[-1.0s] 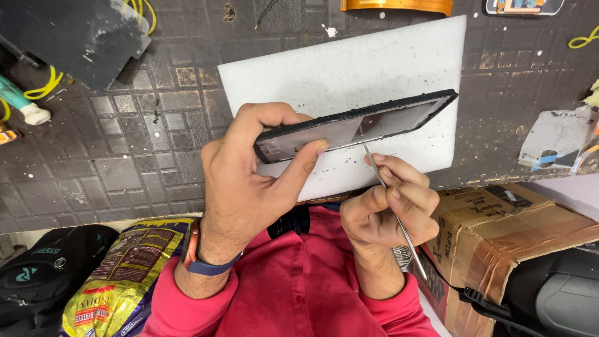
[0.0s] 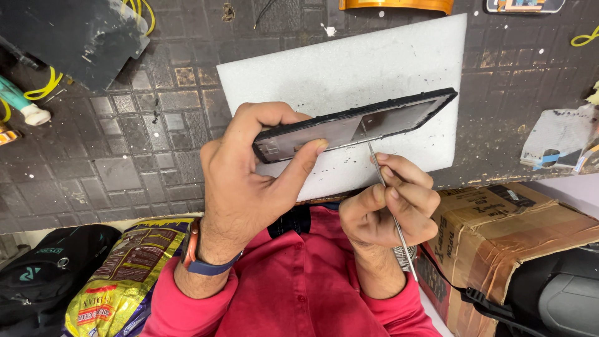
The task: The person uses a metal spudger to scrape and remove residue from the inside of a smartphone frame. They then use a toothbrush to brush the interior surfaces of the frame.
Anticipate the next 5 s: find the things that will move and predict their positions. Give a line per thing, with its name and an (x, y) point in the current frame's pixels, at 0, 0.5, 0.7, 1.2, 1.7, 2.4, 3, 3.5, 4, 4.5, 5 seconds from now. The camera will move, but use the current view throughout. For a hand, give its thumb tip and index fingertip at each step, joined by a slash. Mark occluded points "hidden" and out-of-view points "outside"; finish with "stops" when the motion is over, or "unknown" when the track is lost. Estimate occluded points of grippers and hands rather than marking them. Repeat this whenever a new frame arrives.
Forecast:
smartphone frame: (356, 125) (355, 125) (356, 124) (353, 123) (331, 116) (330, 111) (329, 116) (324, 121) (324, 120) (373, 142) (366, 143)
metal spudger (tweezers): (393, 212) (391, 210) (392, 209) (398, 217) (381, 202) (369, 175) (562, 117) (585, 20) stops
orange and white toothbrush: hidden hidden hidden hidden outside outside outside outside outside outside (483, 239)
left hand: (319, 143)/(294, 117) (318, 140)/(293, 116) (320, 142)/(293, 118) (320, 138)/(292, 115) (313, 131)/(278, 98) (311, 131)/(275, 91) (310, 136)/(275, 101) (301, 131)/(272, 106) (300, 129)/(275, 105) (330, 163)/(324, 129) (325, 152)/(319, 130)
right hand: (377, 184)/(396, 190) (371, 187)/(392, 187) (375, 182)/(392, 185) (375, 194)/(398, 194) (359, 160)/(367, 145) (369, 155)/(359, 143) (490, 141)/(542, 101) outside outside outside (443, 201)/(472, 177)

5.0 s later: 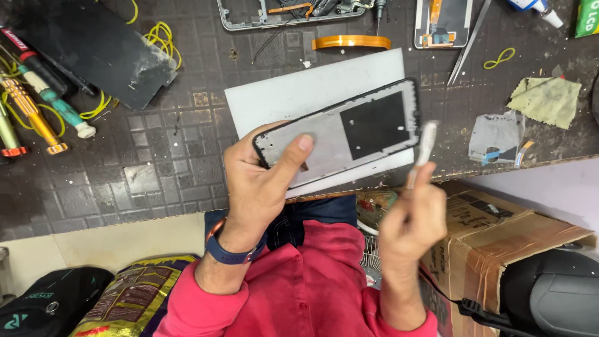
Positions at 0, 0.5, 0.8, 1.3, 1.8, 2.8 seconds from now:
smartphone frame: (337, 136) (338, 134) (336, 132) (331, 117) (280, 105) (255, 118)
orange and white toothbrush: (415, 176) (335, 211) (374, 185) (353, 200) (315, 142) (338, 228)
left hand: (307, 142)/(302, 131) (310, 142)/(305, 130) (308, 140)/(304, 129) (288, 137)/(283, 125) (307, 151)/(314, 120) (201, 154)/(310, 123)
right hand: (410, 191)/(425, 164) (336, 221)/(330, 206) (366, 216)/(366, 201) (356, 210)/(353, 190) (337, 156)/(333, 126) (336, 226)/(330, 210)

